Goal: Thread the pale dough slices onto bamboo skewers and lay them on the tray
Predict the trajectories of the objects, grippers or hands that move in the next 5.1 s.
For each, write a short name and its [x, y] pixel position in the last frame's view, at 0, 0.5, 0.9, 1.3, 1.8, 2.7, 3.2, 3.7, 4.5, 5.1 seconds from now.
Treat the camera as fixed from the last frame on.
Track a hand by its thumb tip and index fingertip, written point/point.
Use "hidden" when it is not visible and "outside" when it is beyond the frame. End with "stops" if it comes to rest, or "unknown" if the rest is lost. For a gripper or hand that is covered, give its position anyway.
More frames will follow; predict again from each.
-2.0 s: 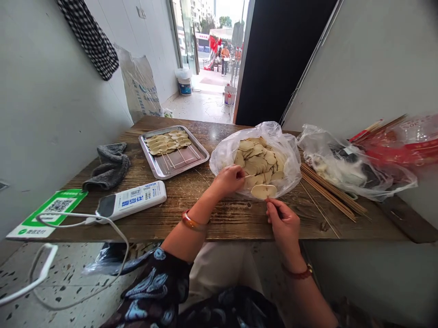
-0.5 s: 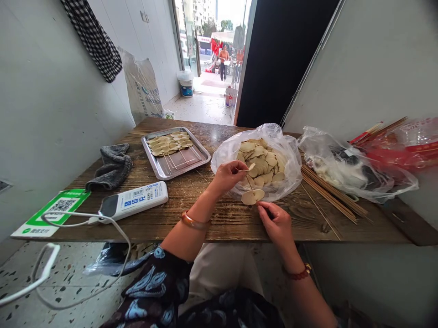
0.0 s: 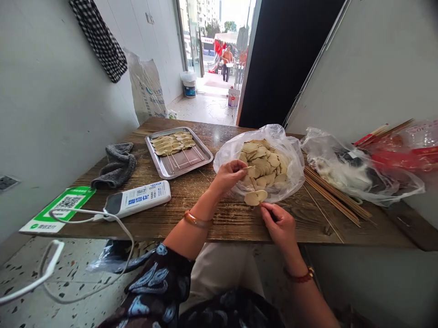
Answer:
bamboo skewer with dough slices: [256, 197] [256, 197] [257, 196] [257, 197] [257, 196] [261, 194] [256, 188] [258, 189] [263, 192] [272, 192]
pale dough slice: [251, 170] [252, 172] [251, 172] [256, 173] [253, 173] [257, 176] [254, 172] [255, 176] [261, 181] [273, 182]
left hand: [250, 171]/[248, 170] [251, 171]/[247, 170] [253, 173]/[250, 171] [254, 176]/[252, 174] [252, 175]/[250, 173] [264, 183]/[263, 184] [258, 174]/[259, 173] [261, 180]/[258, 179] [268, 186]/[263, 184] [248, 169]/[248, 168]
right hand: [263, 209]/[258, 206] [263, 209]/[258, 206] [264, 207]/[259, 205] [265, 207]/[259, 205] [264, 207]/[259, 205] [267, 207]/[262, 203] [265, 207]/[260, 204] [266, 208]/[261, 204] [267, 205]/[262, 204] [275, 203]/[272, 203]

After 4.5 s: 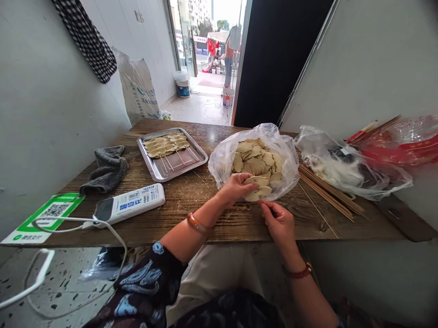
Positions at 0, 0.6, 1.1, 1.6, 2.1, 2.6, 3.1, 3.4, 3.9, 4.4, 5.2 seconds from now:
bamboo skewer with dough slices: [258, 192] [267, 192] [263, 195] [262, 195] [257, 196] [250, 201] stops
pale dough slice: [256, 181] [268, 182] [263, 185] [262, 186] [257, 187] [248, 190] stops
pale dough slice: hidden [239, 165] [236, 170] [243, 178] [236, 167] [237, 164] [237, 165] [237, 165] [238, 167] [238, 167] [242, 168]
left hand: [262, 186]/[258, 184] [242, 169]/[243, 168] [240, 182]/[240, 183] [240, 181]/[241, 181] [238, 168]/[235, 166] [235, 164]/[234, 163] [235, 164]/[234, 163] [236, 166]/[236, 166] [237, 166]/[236, 167] [237, 167]/[236, 167] [242, 169]/[241, 169]
right hand: [262, 205]/[258, 204] [270, 203]/[267, 202] [266, 207]/[267, 206] [265, 207]/[265, 207] [264, 207]/[260, 206] [258, 209]/[252, 210] stops

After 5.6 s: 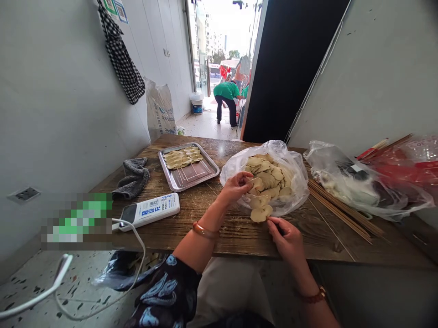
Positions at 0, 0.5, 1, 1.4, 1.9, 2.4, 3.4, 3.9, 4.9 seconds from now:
bamboo skewer with dough slices: [261, 212] [262, 211] [260, 211] [262, 211] [264, 209] [265, 209] [263, 205] [267, 206] [286, 202]
pale dough slice: [259, 202] [260, 201] [259, 200] [260, 200] [262, 198] [263, 198] [263, 196] [267, 197] [288, 194]
pale dough slice: [257, 183] [259, 184] [257, 185] [257, 186] [260, 186] [259, 187] [260, 185] [264, 188] [287, 184]
left hand: [256, 185]/[254, 179] [260, 185]/[258, 187] [258, 185]/[256, 183] [261, 188]/[258, 186] [264, 193]/[261, 189] [265, 191]/[260, 190] [265, 189]/[264, 188] [268, 190]/[267, 190] [258, 182]/[256, 180]
right hand: [269, 221]/[264, 221] [270, 222]/[265, 221] [269, 222]/[264, 220] [271, 222]/[265, 220] [272, 221]/[267, 219] [274, 219]/[269, 219] [271, 218]/[265, 219] [273, 217]/[267, 217] [287, 216]/[282, 213]

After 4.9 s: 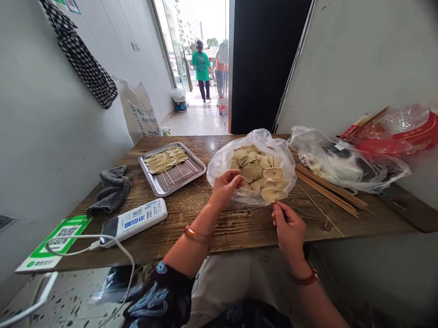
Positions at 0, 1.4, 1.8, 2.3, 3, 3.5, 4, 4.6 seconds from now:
bamboo skewer with dough slices: [274, 192] [269, 194] [267, 195] [254, 201] [248, 205] stops
pale dough slice: [275, 184] [269, 185] [266, 186] [252, 194] [246, 197] stops
pale dough slice: [273, 174] [268, 176] [265, 177] [248, 184] [241, 190] stops
left hand: [244, 177]/[242, 174] [239, 187]/[242, 187] [235, 177]/[233, 176] [232, 172]/[228, 171] [227, 171]/[227, 166] [230, 172]/[231, 168] [231, 173]/[231, 170] [231, 174]/[231, 171]
right hand: [275, 207]/[271, 203] [273, 207]/[269, 205] [271, 208]/[268, 206] [263, 213]/[258, 211] [259, 217]/[252, 215] stops

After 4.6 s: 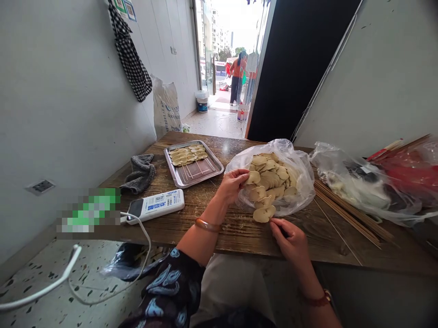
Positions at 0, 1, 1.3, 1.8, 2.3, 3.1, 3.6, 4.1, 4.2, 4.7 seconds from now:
bamboo skewer with dough slices: [264, 210] [264, 209] [263, 208] [265, 208] [269, 206] [268, 207] [264, 202] [264, 203] [265, 202] [272, 198]
pale dough slice: [258, 193] [258, 192] [257, 193] [260, 193] [267, 190] hidden hidden hidden hidden hidden
pale dough slice: [253, 178] [255, 179] [255, 179] [260, 183] [259, 181] [262, 186] [253, 182] [258, 184] [259, 184] [268, 181]
left hand: [252, 176]/[250, 174] [254, 177]/[251, 176] [253, 177]/[251, 177] [258, 183]/[255, 183] [263, 184]/[261, 184] [258, 175]/[266, 181] [259, 178]/[261, 178] [262, 180]/[265, 181] [262, 181]/[266, 180] [267, 185]/[268, 188]
right hand: [272, 224]/[267, 221] [272, 223]/[267, 221] [272, 223]/[266, 221] [274, 222]/[268, 221] [277, 221]/[271, 220] [277, 222]/[270, 219] [273, 221]/[267, 218] [274, 220]/[268, 217] [274, 219]/[268, 217] [280, 218]/[274, 214]

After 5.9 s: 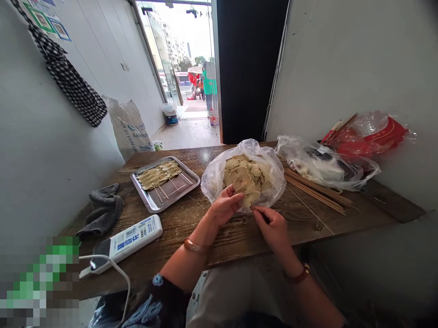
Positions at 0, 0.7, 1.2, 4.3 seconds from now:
bamboo skewer with dough slices: [248, 197] [248, 197] [238, 203] hidden
pale dough slice: [239, 180] [238, 182] [231, 188] hidden
clear plastic bag of dough slices: [244, 176] [244, 176] [244, 176] [230, 186]
left hand: [245, 195]/[247, 185] [247, 196]/[248, 190] [223, 183]/[229, 179] [243, 195]/[245, 194]
right hand: [255, 212]/[250, 210] [253, 213]/[249, 214] [248, 223]/[247, 220] [200, 169]/[202, 168]

